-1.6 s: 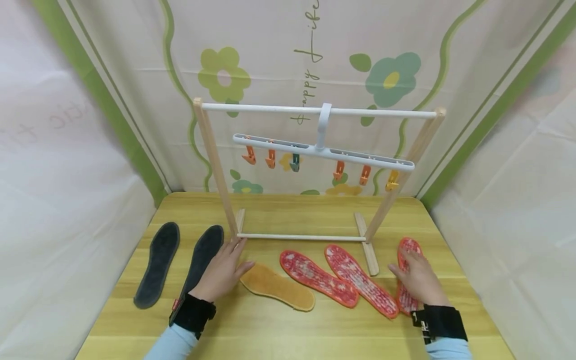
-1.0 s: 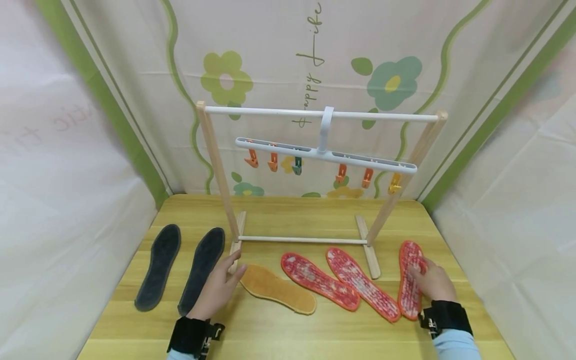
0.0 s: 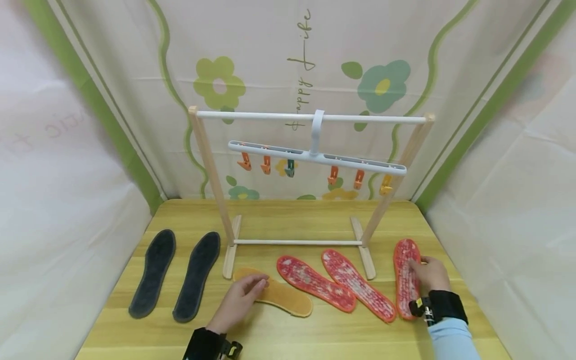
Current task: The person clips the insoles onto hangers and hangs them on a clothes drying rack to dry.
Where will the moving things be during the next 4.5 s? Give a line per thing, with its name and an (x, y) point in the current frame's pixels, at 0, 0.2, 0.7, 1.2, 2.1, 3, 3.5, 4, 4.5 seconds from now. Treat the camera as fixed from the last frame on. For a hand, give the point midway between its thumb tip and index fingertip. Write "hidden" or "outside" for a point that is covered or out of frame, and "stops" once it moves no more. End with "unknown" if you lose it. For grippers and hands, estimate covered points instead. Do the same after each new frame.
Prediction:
red patterned insole: (407, 279) (410, 272) (411, 264) (401, 268) (389, 262) (386, 254) stops
left hand: (266, 282) (270, 279) (305, 258) (363, 220) (392, 182) (396, 190) stops
right hand: (420, 261) (424, 258) (420, 252) (409, 251) (393, 247) (390, 246) (390, 246) (391, 245) (394, 243)

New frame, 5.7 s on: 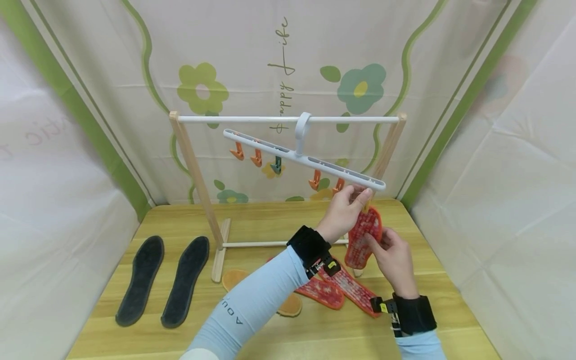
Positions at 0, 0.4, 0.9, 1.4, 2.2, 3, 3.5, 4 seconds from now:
red patterned insole: (363, 238) (359, 236) (354, 233) (351, 231) (352, 227) (350, 218) stops
left hand: (374, 191) (371, 195) (365, 194) (363, 194) (354, 201) (334, 211) (303, 226) (254, 240)
right hand: (370, 234) (365, 234) (362, 232) (361, 231) (360, 235) (363, 243) (360, 256) (356, 263)

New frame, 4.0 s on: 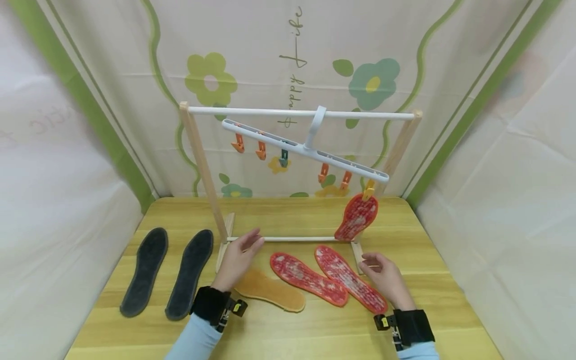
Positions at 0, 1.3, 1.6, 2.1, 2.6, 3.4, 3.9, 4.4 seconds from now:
red patterned insole: (350, 279) (333, 275) (332, 274) (329, 272) (333, 266) (338, 257) (335, 257) (335, 262)
left hand: (261, 236) (222, 274) (222, 281) (225, 283) (226, 283) (230, 282) (235, 278) (250, 263)
right hand: (363, 262) (335, 265) (332, 266) (329, 262) (333, 253) (337, 244) (340, 245) (341, 249)

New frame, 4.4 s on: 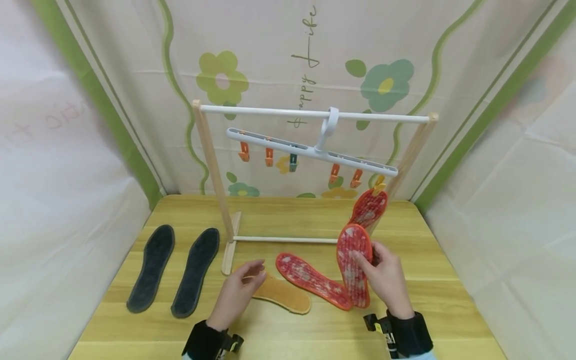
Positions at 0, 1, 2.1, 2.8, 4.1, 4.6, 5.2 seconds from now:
red patterned insole: (355, 264) (361, 266) (361, 258) (357, 249) (361, 240) stops
left hand: (264, 269) (335, 206) (364, 172) (368, 180) stops
right hand: (356, 250) (362, 250) (360, 242) (356, 233) (361, 223) stops

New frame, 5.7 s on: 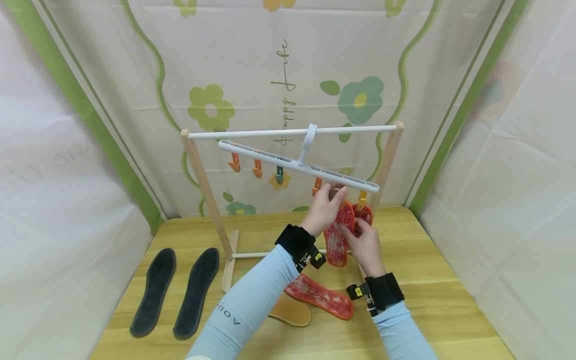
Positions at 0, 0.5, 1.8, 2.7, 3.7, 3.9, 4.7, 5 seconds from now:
red patterned insole: (337, 234) (333, 228) (332, 223) stops
left hand: (347, 186) (343, 186) (336, 197) (310, 216) (250, 266) (247, 276) (246, 304) (246, 309)
right hand: (343, 224) (339, 227) (337, 244) (348, 260) (342, 285) (337, 286) (314, 283) (310, 281)

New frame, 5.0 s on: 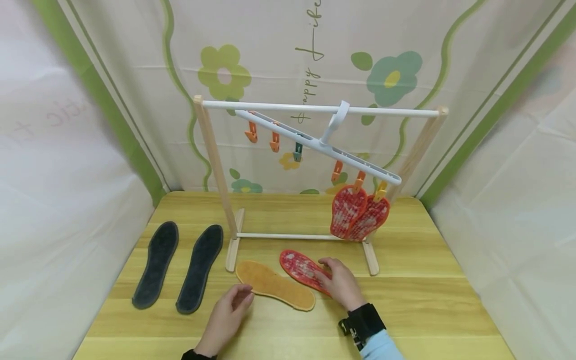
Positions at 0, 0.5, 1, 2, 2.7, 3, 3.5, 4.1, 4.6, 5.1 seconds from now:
red patterned insole: (316, 276) (314, 275) (315, 275) (315, 275) (319, 263) (324, 259) (326, 256) (325, 246) (327, 241) (326, 237)
left hand: (251, 294) (248, 295) (248, 297) (244, 295) (241, 287) (248, 268) (277, 219) (319, 178) (338, 170) (342, 171)
right hand: (318, 270) (305, 264) (303, 265) (307, 267) (311, 251) (317, 246) (323, 243) (329, 237) (331, 233) (333, 228)

